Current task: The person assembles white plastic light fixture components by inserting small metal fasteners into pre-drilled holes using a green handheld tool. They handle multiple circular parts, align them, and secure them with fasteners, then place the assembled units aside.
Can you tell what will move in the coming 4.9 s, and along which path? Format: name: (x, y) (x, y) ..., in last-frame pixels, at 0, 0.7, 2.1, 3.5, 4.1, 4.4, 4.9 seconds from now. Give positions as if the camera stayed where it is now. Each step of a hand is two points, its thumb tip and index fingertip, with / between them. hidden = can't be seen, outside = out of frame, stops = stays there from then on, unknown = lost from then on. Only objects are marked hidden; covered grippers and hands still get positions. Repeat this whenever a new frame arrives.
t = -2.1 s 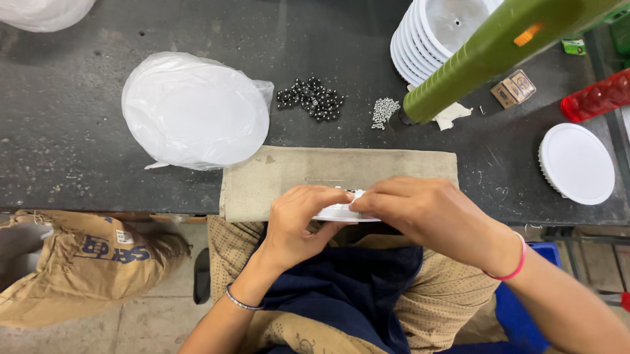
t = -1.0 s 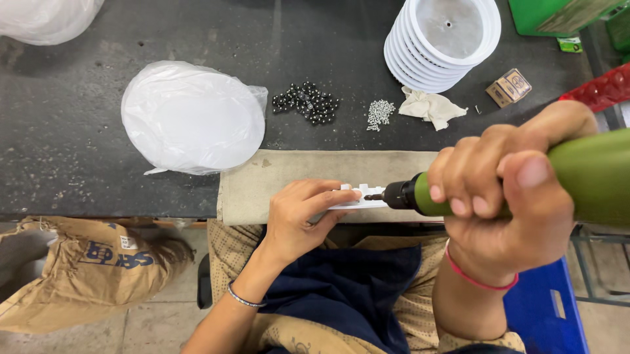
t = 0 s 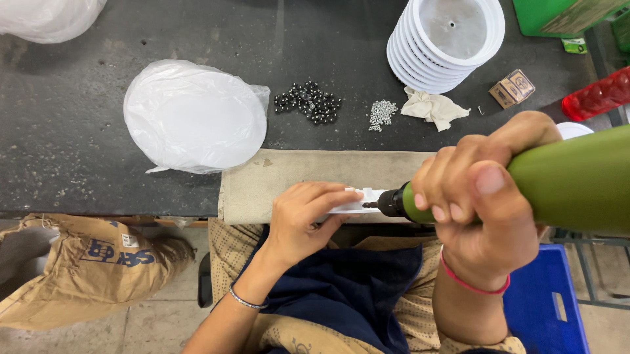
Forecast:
green electric screwdriver: (546, 182) (529, 185) (378, 31) stops
round white light fixture with cover: (352, 203) (348, 197) (341, 205) (364, 199) (350, 209) (345, 212) (340, 215)
left hand: (346, 214)/(355, 194) (347, 207)/(338, 160) (330, 229)/(324, 189) (344, 210)/(357, 195) (340, 227)/(353, 211) (331, 231)/(350, 214) (341, 234)/(350, 213)
right hand: (495, 166)/(490, 168) (440, 168)/(458, 172) (356, 216)/(358, 194) (391, 138)/(397, 134) (387, 125)/(388, 125) (389, 223)/(384, 213) (379, 243)/(369, 231)

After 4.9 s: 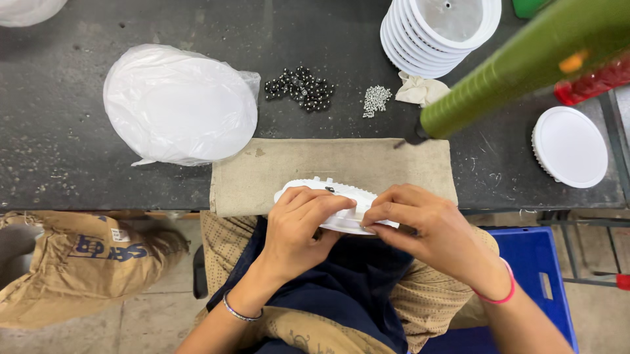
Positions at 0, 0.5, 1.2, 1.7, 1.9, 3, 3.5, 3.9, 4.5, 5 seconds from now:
green electric screwdriver: (527, 64) (527, 64) (527, 64) (499, 5) (558, 150) (545, 157) (539, 160) (543, 138) (458, 36) outside
round white light fixture with cover: (337, 206) (331, 204) (344, 198) (344, 188) (348, 186) (349, 188) (346, 189) (338, 183) (337, 198) (332, 191)
left hand: (338, 225)/(348, 204) (341, 222)/(347, 198) (338, 208)/(340, 186) (332, 198)/(340, 182) (335, 197)/(341, 181) (343, 199)/(349, 183) (340, 198)/(330, 160) (339, 192)/(325, 148) (313, 206)/(315, 182) (302, 181)/(290, 157)
right hand: (377, 234)/(367, 222) (374, 221)/(368, 213) (403, 87)/(425, 64) outside/(450, 30) (585, 132)/(515, 156) (466, 148)/(453, 171) (453, 153)/(447, 177) (427, 137)/(431, 164) (419, 93)/(415, 62) (368, 187)/(372, 168)

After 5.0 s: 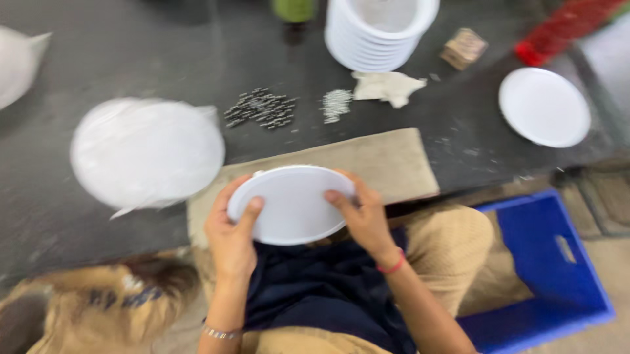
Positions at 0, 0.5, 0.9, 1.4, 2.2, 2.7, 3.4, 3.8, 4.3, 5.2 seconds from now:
round white light fixture with cover: (292, 205) (362, 220) (533, 139) (554, 107) (544, 107) stops
round white ribbed light housing: (386, 10) (386, 10) (386, 10) (386, 10) (386, 10) (386, 10) outside outside outside (308, 187)
left hand: (261, 201)/(247, 180) (353, 238)/(379, 236) (310, 254)/(318, 232) (304, 312)/(310, 309) (322, 320)/(330, 307) (322, 319)/(325, 311) (263, 173)/(259, 162) (256, 168)/(249, 156) (261, 172)/(252, 158) (248, 178)/(245, 164)
right hand: (329, 194)/(332, 174) (423, 204)/(383, 205) (559, 164)/(560, 155) (571, 116)/(563, 124) outside/(597, 299) (521, 225)/(479, 206) (358, 45)/(367, 21) (355, 29)/(358, 13) (472, 5)/outside (315, 239)/(303, 226)

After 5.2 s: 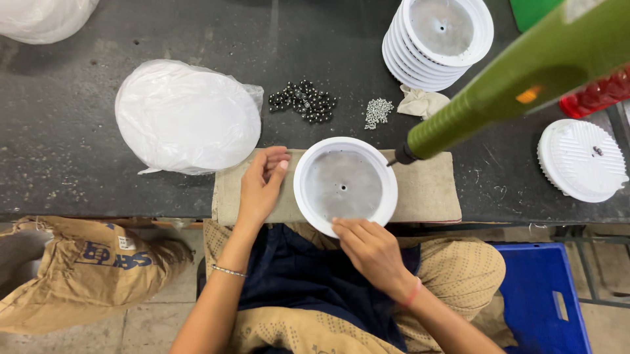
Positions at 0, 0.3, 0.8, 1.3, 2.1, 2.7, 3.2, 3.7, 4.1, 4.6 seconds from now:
translucent white diffuser disc: hidden hidden hidden (196, 122) (188, 127) (175, 134) (154, 118) (126, 93) (246, 141) (265, 172)
clear plastic bag of white discs: (188, 117) (188, 117) (188, 117) (193, 118) (182, 123) (174, 127) (189, 140) (179, 120) stops
left hand: (284, 164)/(284, 150) (294, 173)/(293, 158) (206, 146)/(207, 126) (199, 104)/(169, 81) (183, 111)/(154, 105) (170, 113)/(144, 103) (131, 94)/(108, 91) (63, 93)/(60, 89) (187, 143)/(189, 124) (193, 150)/(228, 128)
right hand: (343, 239)/(335, 223) (335, 232)/(329, 218) (321, 229)/(323, 212) (291, 247)/(288, 237) (276, 209)/(273, 195) (211, 125)/(199, 116) (245, 130)/(233, 129) (253, 153)/(251, 129) (301, 180)/(298, 165) (316, 195)/(305, 185)

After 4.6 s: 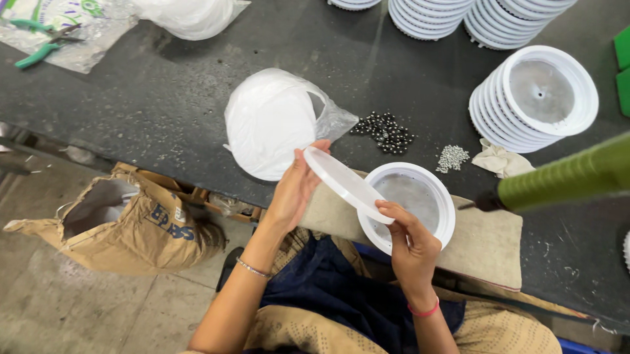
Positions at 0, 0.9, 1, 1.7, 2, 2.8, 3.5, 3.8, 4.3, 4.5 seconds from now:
round white ribbed light housing: (407, 208) (407, 208) (407, 208) (407, 208) (407, 208) (407, 208) (406, 225) (420, 237) (413, 244) (413, 244)
translucent white diffuser disc: (348, 185) (416, 237) (417, 232) (409, 208) (408, 206) (409, 207) (407, 226) (415, 253) hidden hidden
left hand: (297, 150)/(323, 139) (361, 221)/(368, 207) (364, 223)/(370, 204) (376, 210)/(371, 187) (376, 212)/(372, 186) (368, 177)/(360, 160) (404, 210)/(372, 192) (387, 236)/(407, 215) (392, 255)/(412, 244) (391, 255)/(412, 245)
right hand: (390, 219)/(384, 207) (459, 262)/(472, 246) (459, 261)/(476, 247) (448, 230)/(453, 220) (446, 228)/(453, 218) (467, 237)/(466, 231) (425, 261)/(449, 244) (441, 259)/(468, 231) (426, 262)/(434, 243) (426, 262)/(433, 245)

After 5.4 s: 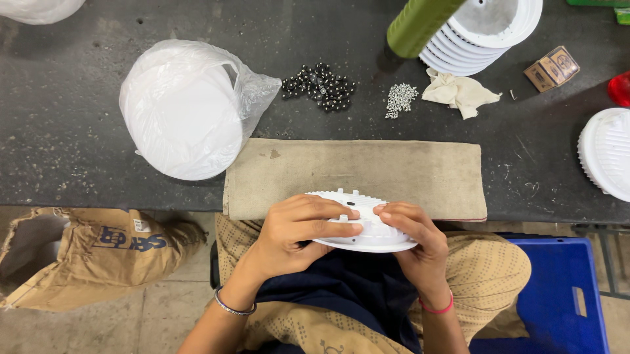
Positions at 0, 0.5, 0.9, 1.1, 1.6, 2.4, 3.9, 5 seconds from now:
left hand: (328, 238)/(354, 229) (337, 240)/(352, 227) (343, 243)/(351, 230) (344, 244)/(350, 231) (349, 246)/(351, 231) (330, 240)/(349, 233) (328, 241)/(347, 228) (343, 247)/(347, 231)

